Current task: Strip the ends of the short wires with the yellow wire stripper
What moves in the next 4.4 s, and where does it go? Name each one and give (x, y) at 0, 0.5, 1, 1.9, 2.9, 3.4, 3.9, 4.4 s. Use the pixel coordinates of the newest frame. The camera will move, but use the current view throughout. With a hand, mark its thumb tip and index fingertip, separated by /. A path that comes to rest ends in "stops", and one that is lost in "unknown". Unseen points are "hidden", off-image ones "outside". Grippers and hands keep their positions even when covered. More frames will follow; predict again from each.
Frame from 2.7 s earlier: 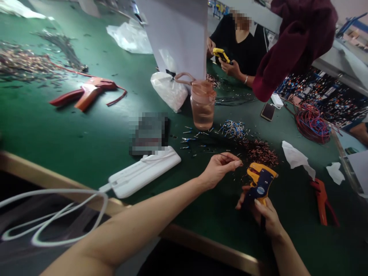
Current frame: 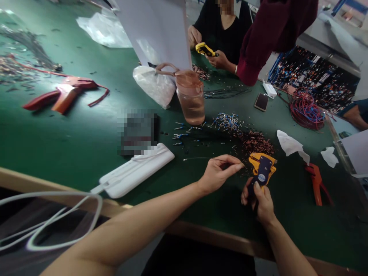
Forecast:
yellow and blue wire stripper: (263, 171) (259, 172) (258, 176) (259, 173) (256, 175) (254, 178) (257, 179) (263, 172)
short black wire with metal terminal: (214, 159) (216, 150) (216, 151) (213, 152) (216, 151) (215, 151) (216, 152) (213, 150)
left hand: (244, 166)/(240, 167) (239, 159)/(235, 159) (241, 160)/(236, 161) (241, 160)/(235, 159) (239, 159)/(235, 158) (240, 160)/(236, 159) (240, 162)/(237, 160) (239, 158)/(235, 158)
right hand: (254, 182)/(246, 187) (254, 189)/(242, 189) (251, 192)/(243, 195) (250, 188)/(243, 182) (253, 194)/(239, 187) (252, 198)/(238, 193) (250, 192)/(244, 198) (255, 186)/(245, 182)

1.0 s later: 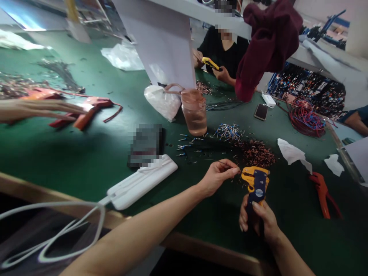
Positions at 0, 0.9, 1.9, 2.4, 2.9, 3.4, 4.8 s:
short black wire with metal terminal: (217, 161) (214, 162) (217, 162) (216, 162) (217, 162) (214, 161) (219, 173)
left hand: (241, 170)/(237, 170) (241, 170)/(236, 169) (240, 169)/(236, 168) (240, 170)/(236, 169) (240, 172)/(237, 170) (240, 168)/(236, 167) (247, 186)/(248, 186)
right hand: (252, 203)/(245, 206) (251, 199)/(244, 193) (254, 205)/(240, 197) (253, 209)/(239, 204) (251, 202)/(245, 209) (256, 197)/(246, 192) (252, 194)/(246, 201)

